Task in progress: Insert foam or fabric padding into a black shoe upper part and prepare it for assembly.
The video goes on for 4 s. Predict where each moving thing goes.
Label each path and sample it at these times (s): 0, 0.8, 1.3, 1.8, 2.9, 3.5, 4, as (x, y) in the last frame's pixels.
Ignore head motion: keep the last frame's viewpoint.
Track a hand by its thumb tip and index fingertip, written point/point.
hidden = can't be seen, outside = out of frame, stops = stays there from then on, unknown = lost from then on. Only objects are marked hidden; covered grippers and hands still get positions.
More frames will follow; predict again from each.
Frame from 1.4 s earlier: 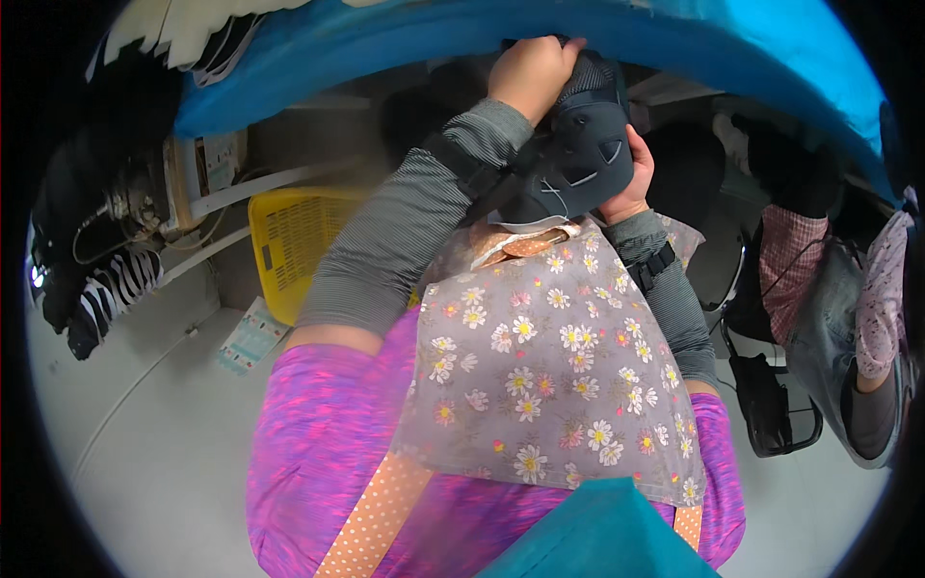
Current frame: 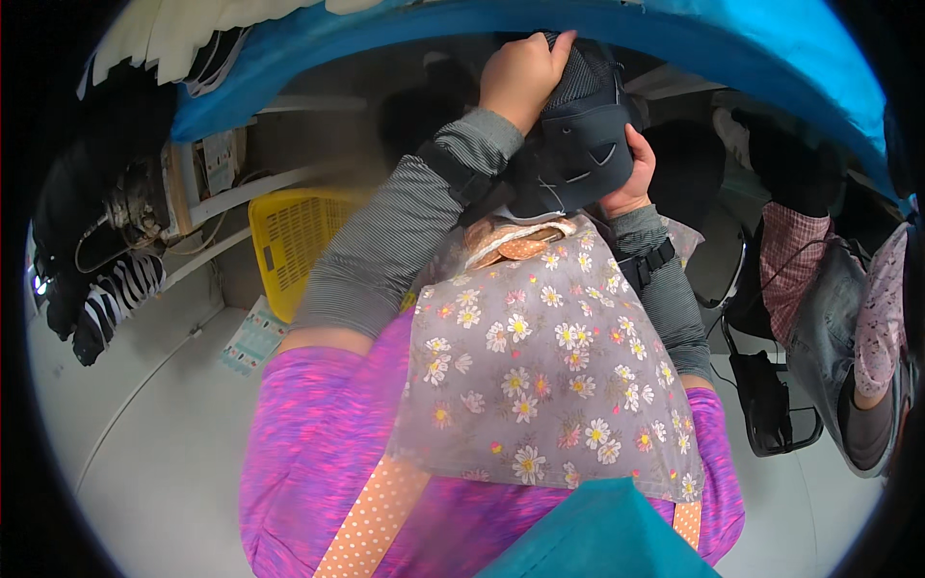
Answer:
black mesh shoe upper: (575, 127) (574, 126) (572, 118) (605, 139) (706, 258) (733, 258) (750, 231)
left hand: (577, 44)/(544, 60) (575, 41)/(540, 59) (572, 33)/(536, 51) (526, 113)/(526, 90) (775, 66)/(676, 28) (737, 64)/(666, 76) (710, 111)/(656, 103)
right hand: (631, 129)/(599, 115) (627, 126)/(595, 113) (641, 125)/(601, 104) (779, 241)/(676, 100) unknown

